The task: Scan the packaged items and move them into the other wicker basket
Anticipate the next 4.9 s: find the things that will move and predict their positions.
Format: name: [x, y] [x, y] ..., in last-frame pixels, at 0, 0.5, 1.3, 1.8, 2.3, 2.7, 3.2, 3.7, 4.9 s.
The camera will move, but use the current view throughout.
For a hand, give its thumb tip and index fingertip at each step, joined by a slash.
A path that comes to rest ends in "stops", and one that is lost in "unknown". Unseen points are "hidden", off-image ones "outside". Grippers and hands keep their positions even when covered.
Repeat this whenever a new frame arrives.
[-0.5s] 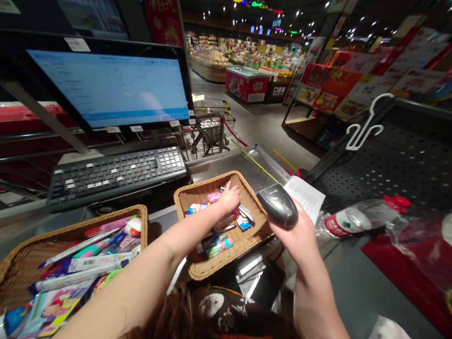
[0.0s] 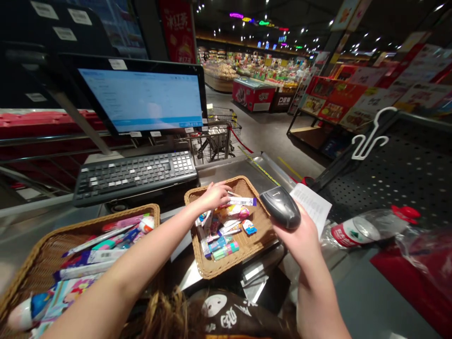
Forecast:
black handheld barcode scanner: [281, 207] [253, 200] [150, 209] [133, 233] [129, 243] [116, 249] [125, 248] [210, 220] [262, 199]
long white and purple candy packet: [240, 201] [213, 192] [114, 171] [96, 177] [101, 207] [95, 237] [89, 246] [81, 250] [81, 250]
left hand: [229, 199]/[228, 203] [193, 193]/[187, 200] [60, 184]/[67, 198] [34, 195]/[44, 209] [50, 223]/[51, 236] [56, 251]/[57, 265] [62, 256]/[63, 258] [157, 217]/[157, 213] [238, 211]/[238, 203]
right hand: [273, 218]/[277, 199] [243, 215]/[251, 188] [152, 229]/[142, 196] [138, 252]/[127, 222] [134, 262]/[123, 235] [122, 267]/[109, 241] [130, 266]/[121, 242] [205, 235]/[210, 210] [257, 210]/[260, 192]

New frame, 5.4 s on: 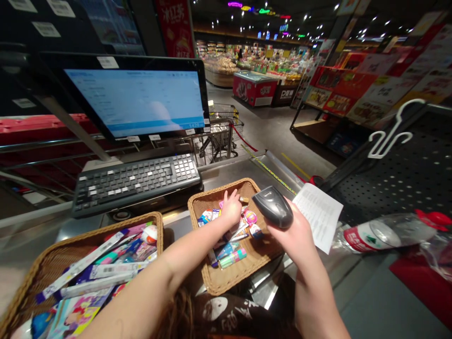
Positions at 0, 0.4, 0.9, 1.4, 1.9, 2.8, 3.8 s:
black handheld barcode scanner: [273, 207] [264, 211] [233, 223] [159, 242] [126, 267] [114, 283] [71, 315]
flat lollipop in yellow and white wrapper: [242, 211] [229, 208] [189, 201] [116, 207] [77, 212] [58, 252] hidden
left hand: [241, 209]/[242, 207] [223, 208]/[223, 210] [172, 204]/[176, 208] [89, 214]/[99, 218] [41, 222]/[59, 224] [24, 265]/[42, 266] [25, 290]/[35, 276]
right hand: [267, 220]/[271, 199] [256, 222]/[261, 202] [228, 238]/[232, 206] [162, 261]/[153, 224] [136, 293]/[118, 269] [121, 307]/[104, 283] [82, 338]/[60, 314]

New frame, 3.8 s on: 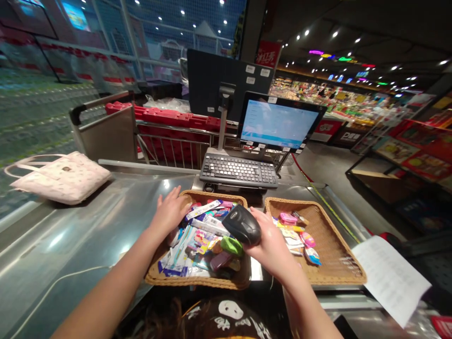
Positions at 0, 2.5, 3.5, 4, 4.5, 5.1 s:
black handheld barcode scanner: [242, 226] [361, 236] [339, 217] [284, 216] [262, 220] [246, 223]
flat lollipop in pink wrapper: hidden [297, 238] [284, 185] [252, 175] [229, 173] [203, 188]
left hand: [189, 205]/[189, 201] [312, 227]/[309, 221] [280, 176]/[277, 184] [243, 169]/[242, 178] [216, 168]/[216, 175] [188, 185]/[189, 191]
right hand: [246, 241]/[239, 223] [357, 245]/[355, 226] [334, 227]/[338, 204] [287, 230]/[280, 207] [265, 236]/[255, 211] [249, 239]/[241, 214]

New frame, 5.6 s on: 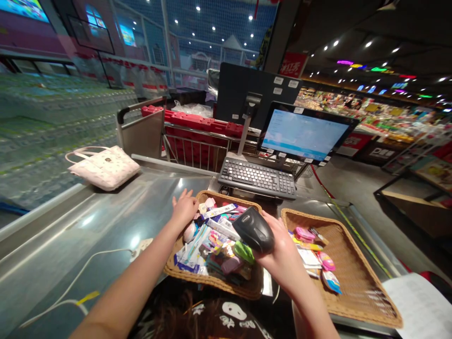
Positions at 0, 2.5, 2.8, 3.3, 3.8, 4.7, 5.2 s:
black handheld barcode scanner: [254, 230] [410, 283] [402, 278] [384, 248] [340, 225] [306, 218] [288, 222]
yellow candy tube: [309, 247] hidden [353, 236] [350, 206] [327, 184] [293, 173] [250, 189]
right hand: [257, 247]/[249, 225] [401, 289]/[403, 270] [392, 285]/[396, 266] [372, 255]/[386, 233] [331, 236]/[340, 210] [303, 233]/[303, 209] [287, 237]/[282, 219]

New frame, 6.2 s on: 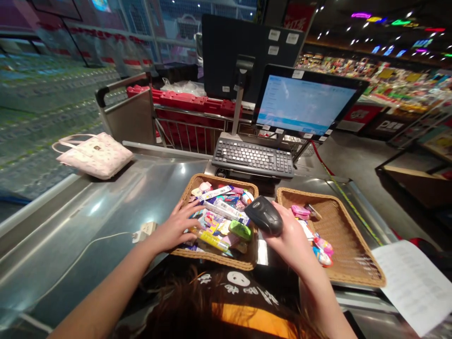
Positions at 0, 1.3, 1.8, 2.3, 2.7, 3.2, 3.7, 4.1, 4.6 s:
black handheld barcode scanner: [264, 216] [386, 248] [390, 243] [391, 239] [390, 239] [387, 238] [384, 238] [384, 239] [375, 229]
white and orange chocolate box: [305, 231] [305, 231] [305, 231] [305, 231] [310, 228] [312, 220] [310, 222] [318, 217] [318, 184]
left hand: [196, 233]/[201, 229] [305, 227]/[310, 223] [304, 234]/[314, 230] [317, 235]/[317, 236] [308, 235]/[309, 219] [306, 215]/[319, 212] [315, 216]/[316, 219] [307, 219]/[317, 207] [308, 194]/[316, 171]
right hand: [266, 229]/[260, 214] [378, 258]/[377, 240] [384, 254]/[380, 232] [381, 249]/[382, 226] [383, 249]/[382, 227] [380, 250]/[380, 226] [378, 250]/[382, 227] [380, 250]/[380, 227] [367, 238]/[370, 217]

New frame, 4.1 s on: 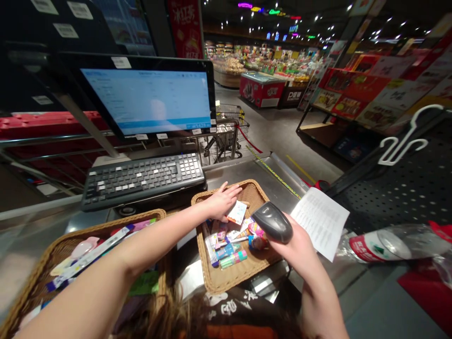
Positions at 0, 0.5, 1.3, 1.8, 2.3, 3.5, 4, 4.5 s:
black handheld barcode scanner: [272, 222] [251, 226] [162, 268] [140, 279] [122, 286] [155, 273] [246, 233] [278, 212]
white and orange chocolate box: [237, 213] [201, 194] [84, 209] [61, 218] [38, 252] outside outside hidden
left hand: [228, 221]/[235, 202] [195, 210]/[194, 181] [88, 228]/[66, 195] [72, 238]/[43, 201] [53, 268]/[31, 234] [123, 333]/[123, 314] [174, 261]/[174, 249] [234, 221]/[230, 213]
right hand: [271, 236]/[267, 212] [247, 241]/[246, 213] [170, 285]/[153, 258] [147, 296]/[132, 268] [125, 306]/[115, 278] [154, 296]/[153, 260] [237, 251]/[240, 229] [270, 228]/[272, 207]

